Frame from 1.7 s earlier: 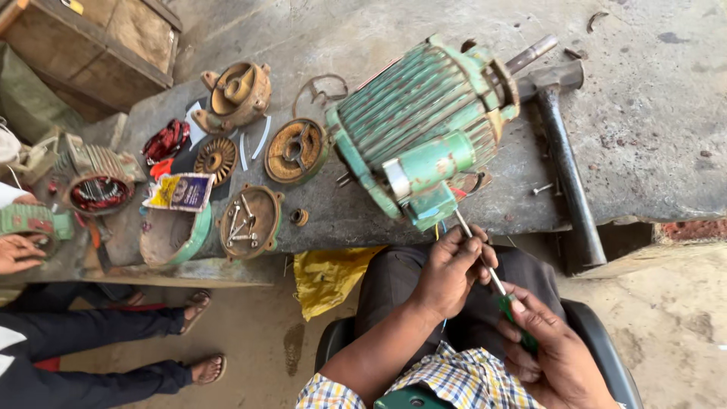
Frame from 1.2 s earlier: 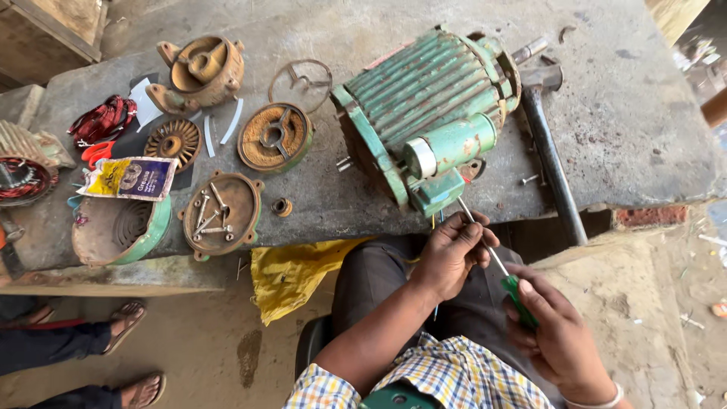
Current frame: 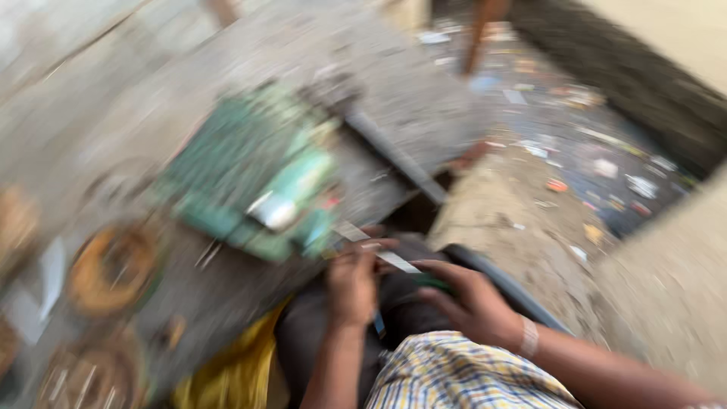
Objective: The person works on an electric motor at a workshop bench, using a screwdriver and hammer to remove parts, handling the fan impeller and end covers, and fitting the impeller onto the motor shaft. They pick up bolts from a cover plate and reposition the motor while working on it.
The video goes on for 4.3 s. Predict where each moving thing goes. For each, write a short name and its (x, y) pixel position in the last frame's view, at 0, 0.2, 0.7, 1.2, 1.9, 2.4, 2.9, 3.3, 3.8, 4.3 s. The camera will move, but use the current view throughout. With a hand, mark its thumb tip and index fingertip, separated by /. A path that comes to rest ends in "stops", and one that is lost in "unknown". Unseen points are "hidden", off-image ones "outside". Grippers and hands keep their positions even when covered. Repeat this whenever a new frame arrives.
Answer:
green-handled screwdriver: (409, 268) (421, 286) (400, 273) (400, 266) (400, 264) (399, 267) (412, 259) (446, 143) (383, 106) hidden
left hand: (368, 245)/(377, 234) (379, 263)/(392, 251) (346, 244)/(365, 232) (349, 241)/(364, 236) (346, 241)/(363, 236) (346, 242)/(363, 237) (351, 256)/(369, 248) (382, 287)/(385, 279) (341, 327)/(339, 319) (210, 86)/(165, 66)
right hand: (429, 295)/(419, 269) (442, 307)/(435, 277) (420, 298)/(411, 277) (427, 291)/(418, 272) (431, 292)/(417, 272) (428, 293)/(417, 267) (442, 283)/(433, 258) (461, 169)/(462, 140) (401, 125)/(398, 107) (307, 179)/(312, 164)

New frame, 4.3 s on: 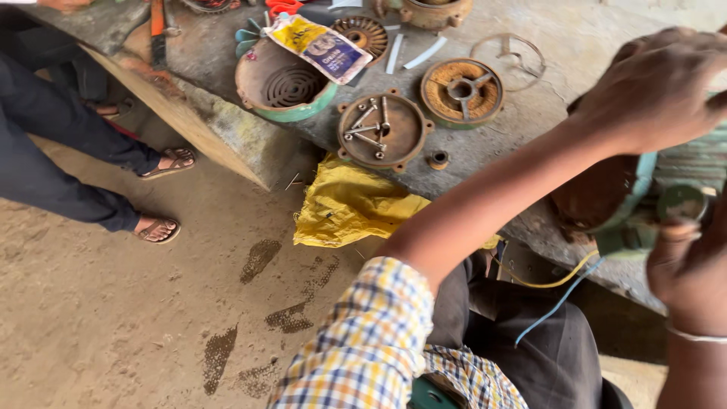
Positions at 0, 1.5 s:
green electric motor with capacitor: (659, 170) (679, 175)
left hand: outside (631, 149)/(640, 115)
right hand: (680, 229)/(684, 223) outside

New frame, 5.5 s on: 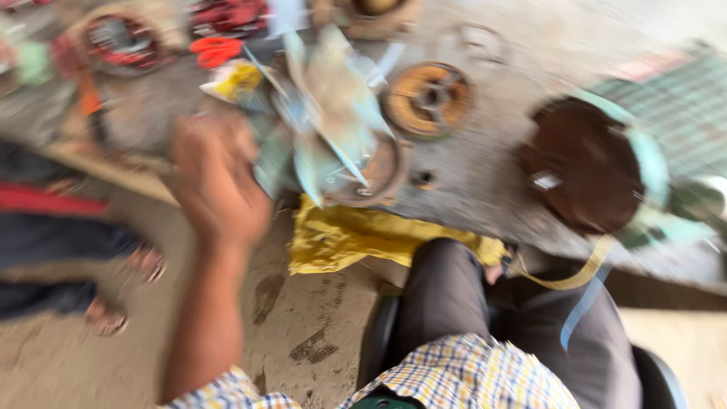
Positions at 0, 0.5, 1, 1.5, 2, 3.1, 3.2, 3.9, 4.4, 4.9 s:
blue fan impeller: (320, 114) (506, 238) (502, 233) (502, 200) (509, 192) (514, 189) (514, 190) (505, 186) (508, 184) (500, 186)
hammer with dark metal handle: hidden outside outside outside outside outside outside outside (562, 332) (452, 249)
left hand: (240, 156)/(237, 144) (488, 277)/(484, 265) (474, 189)/(482, 172) (478, 165)/(486, 146) (500, 150)/(504, 135) (503, 144)/(503, 137) (504, 146)/(503, 136) (497, 143)/(499, 133) (500, 141)/(503, 135) (493, 141)/(495, 136)
right hand: (644, 312)/(704, 274) (531, 273)/(536, 263) (518, 263)/(525, 249) (505, 263)/(546, 227) (554, 337)/(560, 323) (673, 266)/(685, 270) (659, 232)/(681, 243) outside (552, 362)/(560, 336) (442, 271)/(449, 237)

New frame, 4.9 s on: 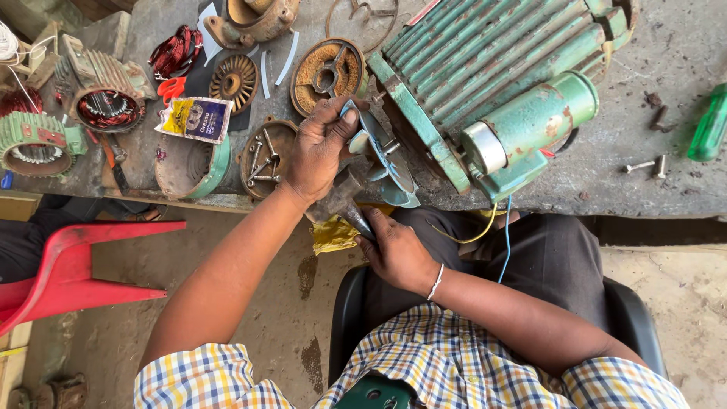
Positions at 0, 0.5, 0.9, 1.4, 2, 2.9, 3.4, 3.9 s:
blue fan impeller: (379, 155) (380, 154) (379, 154) (380, 153) (383, 152) (388, 149) (390, 147) (395, 143)
hammer with dark metal handle: (361, 222) (365, 210) (356, 223) (364, 217) (350, 247) (353, 238) (375, 212) (367, 226)
left hand: (352, 115)/(363, 107) (352, 118)/(360, 112) (356, 117)/(362, 111) (353, 113)/(360, 105) (358, 112)/(366, 104) (364, 112)/(341, 66) (367, 107)/(344, 61) (369, 106)/(344, 59)
right hand: (359, 243)/(362, 210) (363, 231)/(370, 202) (359, 244)/(361, 215) (367, 239)/(365, 207) (352, 262)/(347, 231) (357, 257)/(350, 224) (375, 229)/(372, 203) (360, 240)/(356, 206)

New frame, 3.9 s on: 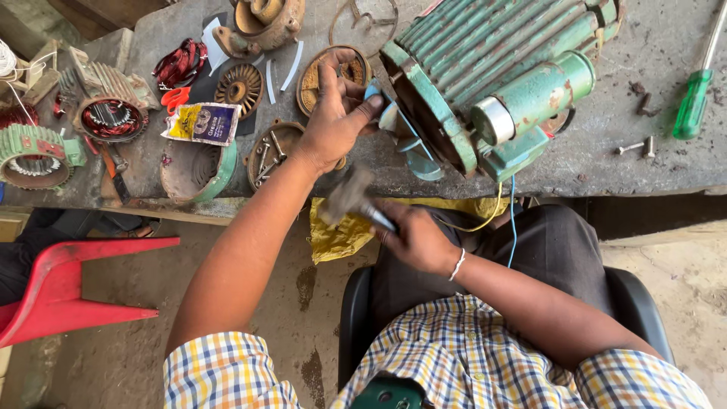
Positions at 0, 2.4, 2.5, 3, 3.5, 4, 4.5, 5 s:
left hand: (377, 102)/(352, 59) (289, 164)/(286, 142) (316, 171)/(310, 150) (386, 164)/(376, 147) (403, 154)/(404, 145) (400, 159)/(409, 145) (406, 157)/(425, 145) (403, 151)/(429, 138)

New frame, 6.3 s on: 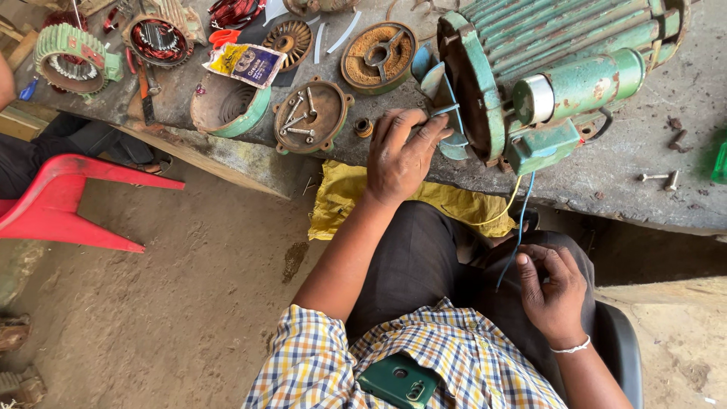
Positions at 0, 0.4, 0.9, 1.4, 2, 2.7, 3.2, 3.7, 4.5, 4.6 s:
green-handled screwdriver: (721, 161) (721, 161) (721, 161) (721, 161) outside (647, 253) (643, 244) (641, 245) (629, 246) (627, 244)
left hand: (444, 132)/(445, 116) (446, 131)/(441, 119) (427, 137)/(444, 122) (439, 134)/(444, 119) (438, 137)/(441, 115) (435, 137)/(443, 116) (443, 128)/(440, 120) (444, 126)/(434, 119) (433, 127)/(441, 114) (433, 128)/(444, 115)
right hand: (521, 257)/(525, 250) (520, 257)/(523, 251) (520, 258)/(524, 251) (530, 260)/(535, 248) outside (620, 282)/(634, 271) (611, 275)/(623, 264) (610, 275)/(625, 263) (604, 275)/(620, 263) (602, 274)/(617, 263)

